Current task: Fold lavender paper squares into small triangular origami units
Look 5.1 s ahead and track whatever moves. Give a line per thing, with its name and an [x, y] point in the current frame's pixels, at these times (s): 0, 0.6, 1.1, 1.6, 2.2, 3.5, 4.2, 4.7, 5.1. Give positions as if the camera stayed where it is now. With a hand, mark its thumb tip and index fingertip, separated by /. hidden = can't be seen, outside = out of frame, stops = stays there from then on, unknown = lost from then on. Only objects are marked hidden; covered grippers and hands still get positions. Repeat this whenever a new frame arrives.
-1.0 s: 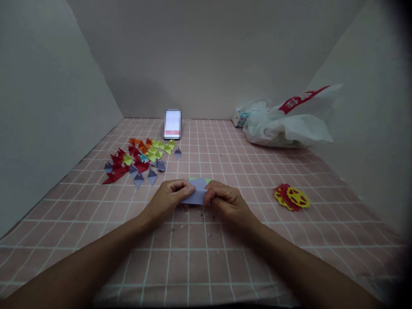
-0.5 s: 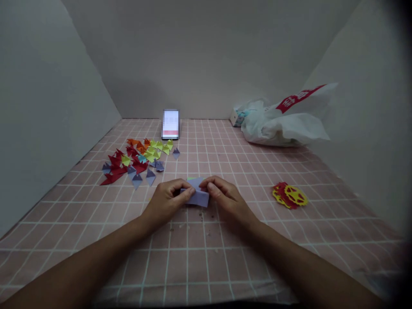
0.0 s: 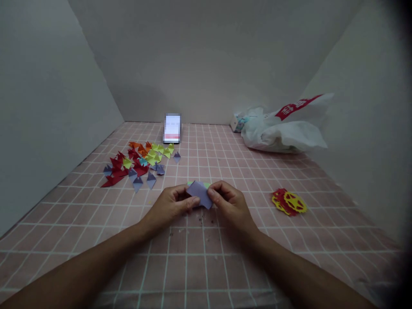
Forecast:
lavender origami paper: [200, 195] [196, 200] [196, 200] [197, 202] [195, 209] [196, 202] [198, 198] [194, 197] [198, 200]
left hand: [200, 199]/[198, 198] [195, 196]/[194, 202] [194, 197]/[199, 202] [195, 199]/[192, 209] [197, 205]/[196, 212] [195, 198]/[191, 205] [196, 199]/[194, 205] [195, 194]/[186, 202] [199, 201]/[188, 207]
right hand: [207, 191]/[208, 197] [200, 197]/[205, 204] [199, 199]/[207, 206] [199, 199]/[205, 205] [198, 201]/[204, 208] [199, 199]/[203, 204] [202, 196]/[207, 202] [205, 190]/[205, 194] [203, 192]/[207, 199]

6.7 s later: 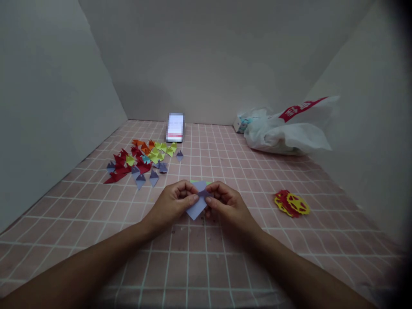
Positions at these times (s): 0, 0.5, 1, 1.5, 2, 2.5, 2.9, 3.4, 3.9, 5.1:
left hand: [201, 197]/[196, 197] [199, 196]/[196, 195] [198, 197]/[196, 196] [197, 198]/[198, 196] [197, 197]/[198, 197] [197, 196]/[196, 197] [200, 193]/[195, 191] [197, 190]/[191, 187] [199, 193]/[194, 190] [204, 201]/[193, 207]
right hand: [204, 199]/[205, 195] [207, 199]/[204, 196] [209, 200]/[207, 197] [206, 200]/[207, 197] [206, 201]/[208, 196] [210, 200]/[209, 199] [208, 200]/[206, 199] [210, 190]/[206, 197] [206, 194]/[210, 205] [201, 199]/[209, 212]

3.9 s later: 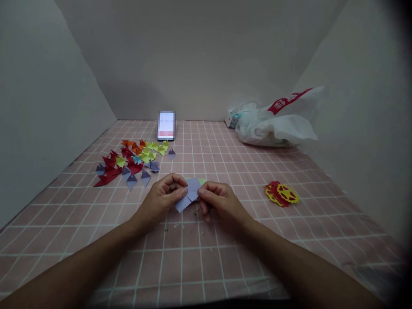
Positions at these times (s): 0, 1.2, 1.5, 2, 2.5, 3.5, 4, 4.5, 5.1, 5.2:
lavender origami paper: [187, 198] [188, 207] [189, 201] [191, 191] [194, 200] [195, 206] [195, 205] [193, 207] stops
left hand: [189, 189]/[185, 187] [195, 197]/[185, 205] [189, 189]/[180, 198] [190, 194]/[186, 199] [191, 196]/[190, 195] [193, 200]/[190, 199] [195, 199]/[191, 199] [193, 200]/[189, 198] [190, 195]/[189, 191] [191, 194]/[189, 191]
right hand: [196, 190]/[201, 201] [191, 196]/[200, 208] [196, 190]/[203, 203] [200, 185]/[196, 201] [193, 197]/[195, 194] [194, 201]/[196, 199] [195, 200]/[197, 199] [196, 203]/[196, 200] [200, 202]/[196, 206] [199, 203]/[194, 206]

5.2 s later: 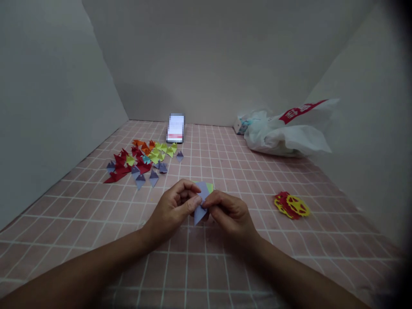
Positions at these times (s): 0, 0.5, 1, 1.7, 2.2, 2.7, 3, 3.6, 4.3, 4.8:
lavender origami paper: [201, 210] [202, 208] [202, 206] [202, 202] [201, 202] [202, 200] [203, 199] [199, 201] stops
left hand: [201, 198]/[199, 195] [202, 197]/[200, 197] [203, 195]/[198, 205] [201, 196]/[197, 204] [200, 195]/[196, 204] [201, 193]/[197, 203] [201, 195]/[197, 204] [198, 191]/[194, 199] stops
right hand: [208, 207]/[204, 211] [208, 202]/[209, 201] [209, 203]/[209, 206] [207, 198]/[210, 196] [206, 194]/[207, 200] [207, 192]/[210, 200] [206, 192]/[210, 200] [203, 199]/[206, 205] [202, 202]/[207, 207] [203, 202]/[210, 207]

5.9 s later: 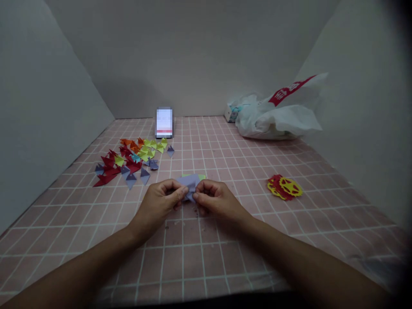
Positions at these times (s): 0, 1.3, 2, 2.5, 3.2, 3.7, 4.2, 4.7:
right hand: [192, 195]/[200, 199] [193, 191]/[197, 198] [196, 184]/[193, 191] [193, 189]/[197, 198] [190, 193]/[199, 203] [186, 201]/[189, 202] [187, 199]/[192, 205] [189, 198]/[194, 202]

